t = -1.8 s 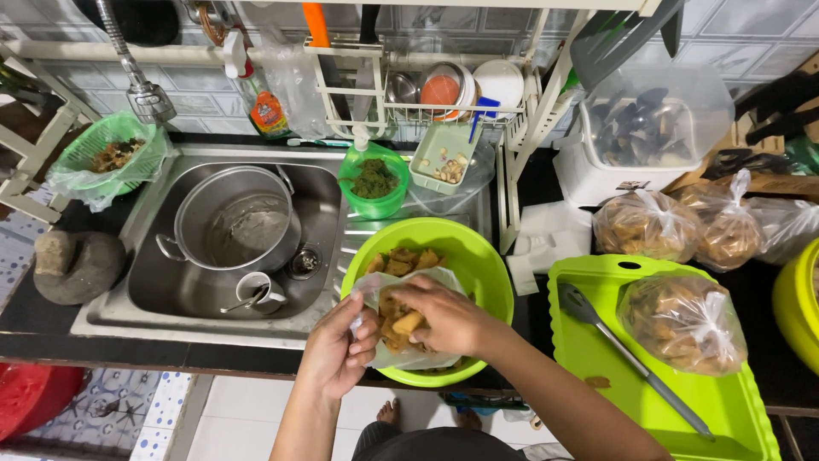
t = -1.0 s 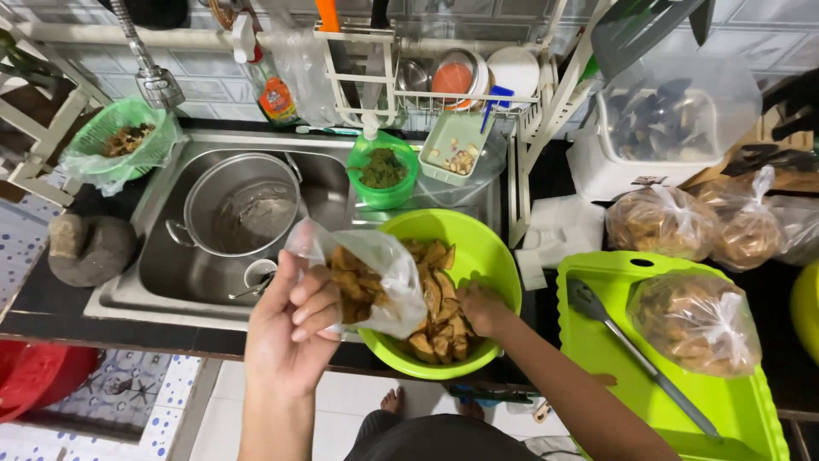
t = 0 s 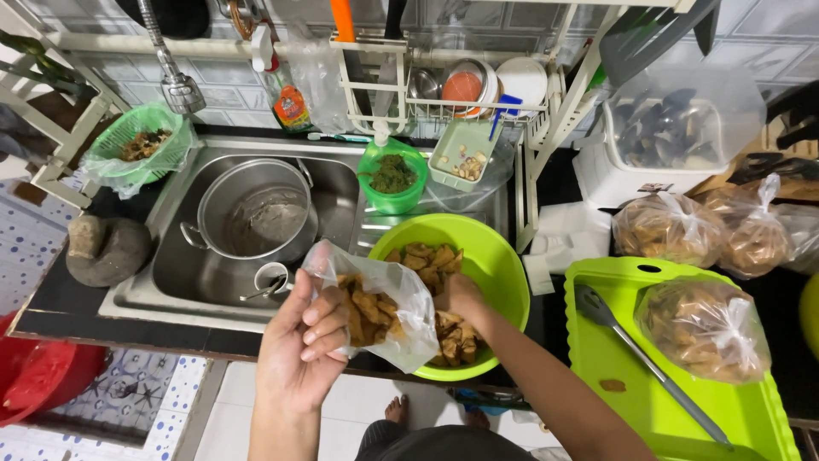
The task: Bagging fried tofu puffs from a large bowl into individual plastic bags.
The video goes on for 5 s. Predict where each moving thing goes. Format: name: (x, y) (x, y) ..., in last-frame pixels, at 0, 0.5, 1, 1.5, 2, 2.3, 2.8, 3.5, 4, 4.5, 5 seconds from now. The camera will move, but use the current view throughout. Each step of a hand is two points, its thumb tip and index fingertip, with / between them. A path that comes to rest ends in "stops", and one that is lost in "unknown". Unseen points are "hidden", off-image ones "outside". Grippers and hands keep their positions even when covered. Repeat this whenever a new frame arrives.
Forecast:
open clear plastic bag: (375, 309) (431, 315) (437, 302) (434, 303) (357, 329) (339, 341) (399, 323) (428, 308) (373, 335) (320, 359) (342, 347)
handful of fried tofu puffs: hidden (502, 253) (434, 303) hidden hidden hidden hidden hidden hidden hidden hidden
handful of fried tofu puffs: hidden hidden hidden hidden hidden hidden (469, 245) (416, 322) hidden hidden hidden
left hand: (302, 279)/(320, 258) (370, 271)/(385, 264) (392, 286)/(401, 289) (375, 282)/(379, 285) (281, 299)/(318, 261) (250, 316)/(286, 276) (327, 286)/(355, 265) (378, 283)/(384, 295) (287, 304)/(315, 283) (228, 337)/(264, 291) (259, 322)/(276, 311)
right hand: (432, 306)/(445, 305) (513, 245)/(491, 237) (425, 322)/(407, 291) (454, 276)/(444, 255) (467, 272)/(438, 244) (466, 275)/(451, 253) (460, 260)/(461, 247) (412, 340)/(395, 300) (457, 263)/(448, 245) (440, 296)/(403, 251) (417, 277)/(422, 254)

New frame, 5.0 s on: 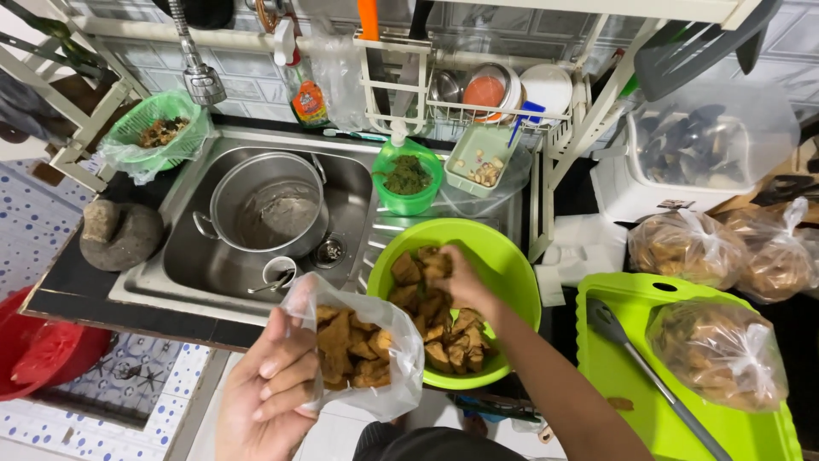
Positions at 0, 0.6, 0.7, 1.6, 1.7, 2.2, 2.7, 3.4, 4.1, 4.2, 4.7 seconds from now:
open clear plastic bag: (357, 347) (439, 327) (449, 326) (419, 337) (422, 339) (420, 340) (430, 333) (432, 316) (401, 240) (394, 242) (395, 267)
handful of fried tofu puffs: (434, 265) (519, 270) (506, 301) hidden hidden hidden hidden hidden hidden hidden hidden
handful of fried tofu puffs: hidden hidden hidden hidden hidden (442, 267) (476, 256) hidden hidden hidden hidden
handful of fried tofu puffs: hidden hidden hidden hidden hidden hidden hidden hidden (462, 338) (462, 338) (476, 315)
left hand: (275, 317)/(293, 308) (372, 285)/(395, 265) (391, 284)/(407, 280) (341, 325)/(367, 305) (345, 335)/(359, 324) (348, 337)/(360, 330) (364, 323)/(374, 321) (368, 296)/(386, 277) (334, 215)/(333, 235) (330, 219)/(329, 238) (322, 241)/(318, 254)
right hand: (429, 278)/(435, 255) (547, 271)/(487, 249) (542, 309)/(469, 280) (468, 257)/(463, 236) (468, 269)/(451, 234) (435, 252)/(454, 241) (477, 252)/(474, 242) (462, 276)/(446, 266) (477, 374)/(450, 324) (475, 376)/(451, 321) (493, 353)/(466, 314)

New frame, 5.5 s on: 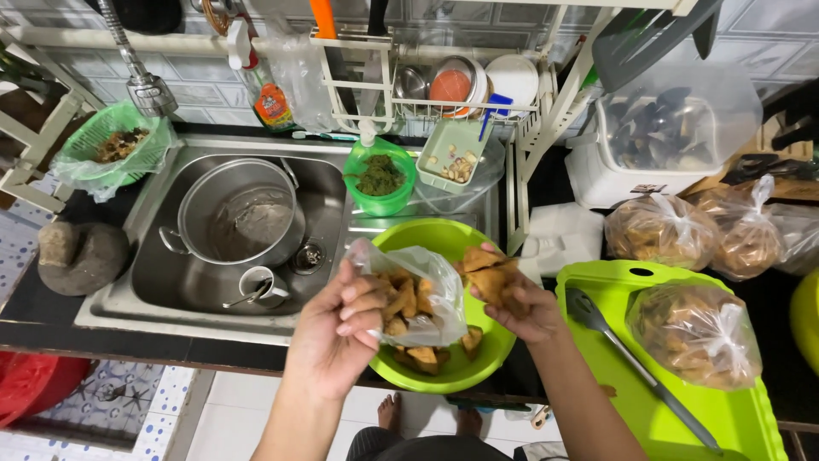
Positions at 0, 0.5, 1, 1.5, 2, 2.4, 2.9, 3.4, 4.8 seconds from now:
open clear plastic bag: (408, 296) (426, 316) (402, 304) (407, 299) (412, 305) (413, 312) (412, 318) (508, 323) (665, 409)
handful of fried tofu puffs: (490, 275) (433, 310) hidden hidden hidden hidden hidden hidden hidden
single fried tofu puff: (472, 339) (472, 339) (472, 339) (472, 339) (453, 309) (431, 274) hidden hidden hidden
left hand: (349, 270)/(359, 246) (381, 285)/(389, 289) (346, 291)/(343, 283) (335, 286)/(335, 281) (344, 297)/(338, 300) (351, 297)/(348, 298) (360, 295)/(350, 305) (488, 324)/(508, 250) (626, 397)/(606, 398)
right hand: (513, 294)/(485, 248) (426, 352)/(401, 278) (393, 335)/(389, 271) (487, 245)/(466, 226) (486, 264)/(479, 264) (430, 287)/(425, 266) (436, 296)/(470, 244) (587, 276)/(574, 274) (736, 458)/(731, 454)

